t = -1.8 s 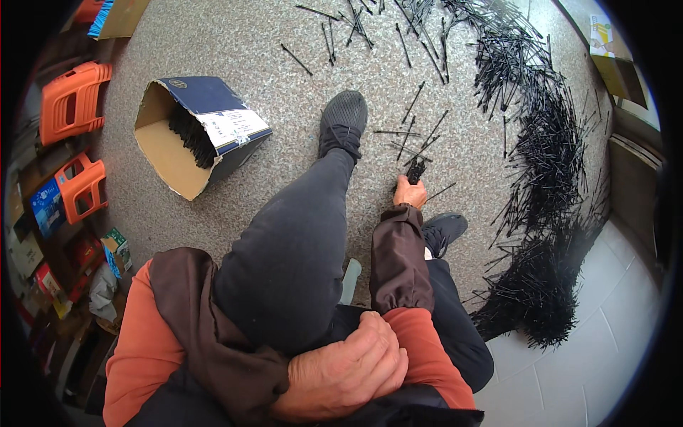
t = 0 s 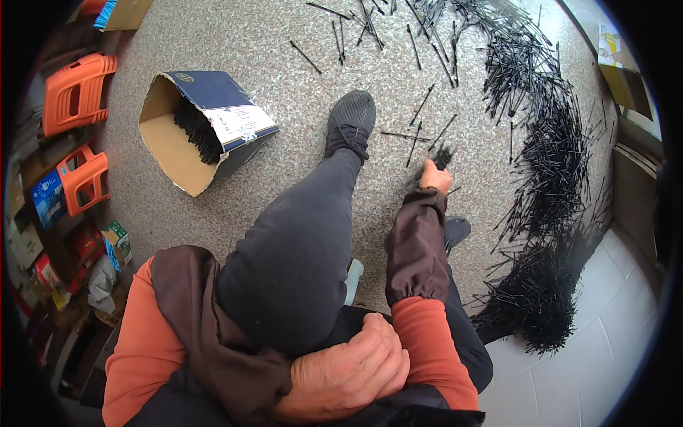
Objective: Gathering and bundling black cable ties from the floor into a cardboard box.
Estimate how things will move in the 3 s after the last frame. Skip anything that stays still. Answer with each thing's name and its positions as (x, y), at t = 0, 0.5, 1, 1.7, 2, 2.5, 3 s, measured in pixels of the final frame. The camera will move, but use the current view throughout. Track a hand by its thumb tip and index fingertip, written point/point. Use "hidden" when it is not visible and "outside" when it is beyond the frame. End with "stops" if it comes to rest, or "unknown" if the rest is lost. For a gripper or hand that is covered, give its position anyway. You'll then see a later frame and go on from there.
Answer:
bundle of black cable ties: (441, 160) (444, 139) (424, 136) (440, 196) (435, 185) (426, 101) (537, 153)
right hand: (429, 160)/(439, 169) (447, 151)/(452, 141) (413, 136)/(423, 149) (451, 198)/(452, 190) (443, 193)/(446, 185) (425, 113)/(434, 116) (524, 174)/(534, 165)

